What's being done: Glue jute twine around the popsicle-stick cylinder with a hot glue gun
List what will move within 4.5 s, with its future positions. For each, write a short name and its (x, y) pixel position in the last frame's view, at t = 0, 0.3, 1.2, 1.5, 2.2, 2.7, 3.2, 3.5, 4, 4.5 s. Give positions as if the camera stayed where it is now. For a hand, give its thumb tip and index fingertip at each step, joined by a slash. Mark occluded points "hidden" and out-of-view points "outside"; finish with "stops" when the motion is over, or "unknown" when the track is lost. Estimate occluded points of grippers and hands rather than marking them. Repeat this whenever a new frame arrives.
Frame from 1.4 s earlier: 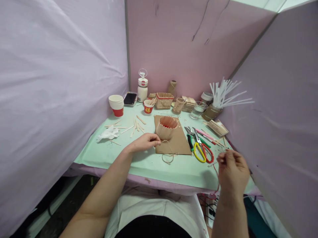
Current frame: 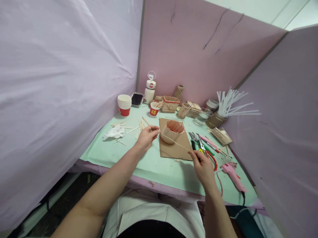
length of jute twine: (176, 143) (180, 151) (188, 165) stops
left hand: (162, 132)/(160, 130) (167, 144)/(169, 145) (176, 132)/(169, 119) (176, 133)/(171, 124) (176, 133)/(168, 124) (173, 134)/(165, 125) (171, 133)/(163, 121) (172, 138)/(165, 119) (172, 138)/(168, 120) (173, 139)/(169, 120)
right hand: (191, 152)/(188, 154) (199, 155)/(197, 159) (180, 130)/(179, 120) (184, 128)/(180, 124) (182, 129)/(176, 134) (182, 129)/(177, 133) (184, 128)/(179, 131) (183, 128)/(179, 129) (195, 120)/(193, 120) (186, 124)/(184, 124)

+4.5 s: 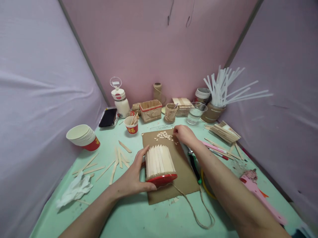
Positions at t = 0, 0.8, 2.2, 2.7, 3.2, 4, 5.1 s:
yellow-handled scissors: (205, 180) (205, 180) (205, 180) (206, 169) (206, 162) (204, 155) (204, 155)
small wooden stick offcut: (174, 134) (177, 129) (168, 130) (163, 128) (161, 129) stops
small wooden stick offcut: hidden hidden hidden hidden hidden (167, 136) (162, 130)
left hand: (156, 185)/(148, 146) (150, 141)/(150, 138) (167, 129)/(169, 130) (164, 128)/(163, 127) (163, 130)/(161, 129) stops
right hand: (176, 134)/(174, 134) (179, 127)/(177, 128) (170, 130)/(168, 131) (202, 170)/(200, 157) (213, 170)/(208, 158) (169, 136)/(169, 139) (162, 127)/(163, 129)

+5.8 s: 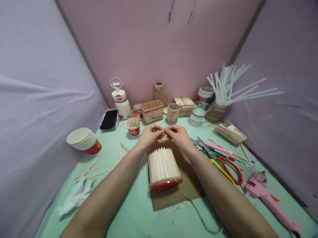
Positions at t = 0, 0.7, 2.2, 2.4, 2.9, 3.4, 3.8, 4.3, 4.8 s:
small wooden stick offcut: (165, 130) (165, 130) (165, 128) (165, 132) (167, 131) (168, 128) (167, 130) (167, 132) (181, 158)
left hand: (166, 130)/(162, 130) (165, 129)/(162, 128) (165, 132)/(160, 124) (166, 134)/(161, 125) (167, 134)/(166, 134) (167, 130)/(165, 134) (168, 133)/(167, 134) (167, 133)/(165, 132) (168, 132)/(166, 130)
right hand: (164, 129)/(165, 132) (164, 128)/(165, 130) (165, 127)/(165, 129) (165, 131)/(165, 133) (167, 130)/(167, 133) (167, 126)/(167, 130) (166, 130)/(168, 134) (166, 131)/(167, 135) (183, 157)/(181, 160)

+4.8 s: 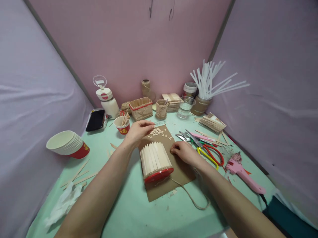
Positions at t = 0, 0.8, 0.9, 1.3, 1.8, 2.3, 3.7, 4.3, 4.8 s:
pink hot glue gun: (242, 174) (239, 166) (238, 166) (250, 153) (189, 142) (183, 143) (182, 143) (182, 143) (224, 145)
right hand: (174, 150)/(172, 153) (238, 170)/(242, 167) (237, 170)/(240, 169) (244, 158)/(236, 156) (190, 148)/(180, 149) (186, 149)/(177, 150) (185, 149)/(177, 152) (185, 148)/(176, 153) (226, 151)/(224, 147)

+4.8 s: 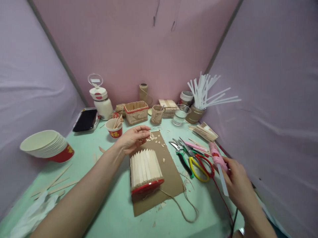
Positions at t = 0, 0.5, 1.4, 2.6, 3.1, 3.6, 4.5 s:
pink hot glue gun: (218, 160) (229, 177) (231, 185) stops
small wooden stick offcut: (150, 131) (151, 130) (151, 132) (144, 126) stops
small wooden stick offcut: (164, 160) (164, 160) (163, 147) (146, 127) stops
left hand: (152, 133)/(149, 129) (152, 133)/(149, 129) (153, 134)/(149, 130) (146, 126)/(140, 123) stops
right hand: (219, 164)/(217, 160) (227, 169)/(228, 167) (166, 147)/(164, 150) (147, 126)/(146, 127) stops

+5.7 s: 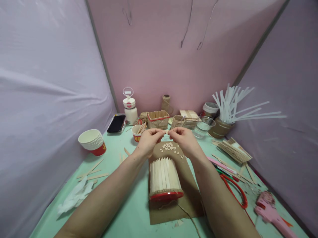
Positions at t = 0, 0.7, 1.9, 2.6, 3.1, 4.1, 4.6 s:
pink hot glue gun: (271, 216) (271, 216) (271, 216) (271, 216) (271, 216) (280, 219) hidden
small wooden stick offcut: (165, 132) (166, 132) (165, 132) (166, 131) (164, 131) (159, 152) (157, 159)
small wooden stick offcut: (168, 132) (168, 132) (168, 132) (168, 132) (165, 131) (160, 153) (159, 160)
left hand: (167, 131)/(166, 134) (166, 131)/(165, 135) (166, 131)/(166, 134) (166, 130)/(166, 134) (165, 130)/(163, 133) (159, 153)/(155, 153) (158, 159)/(156, 161)
right hand: (169, 131)/(170, 137) (169, 132)/(171, 137) (169, 131)/(168, 134) (169, 131)/(169, 134) (173, 125)/(172, 128) (275, 224)/(284, 217) unknown

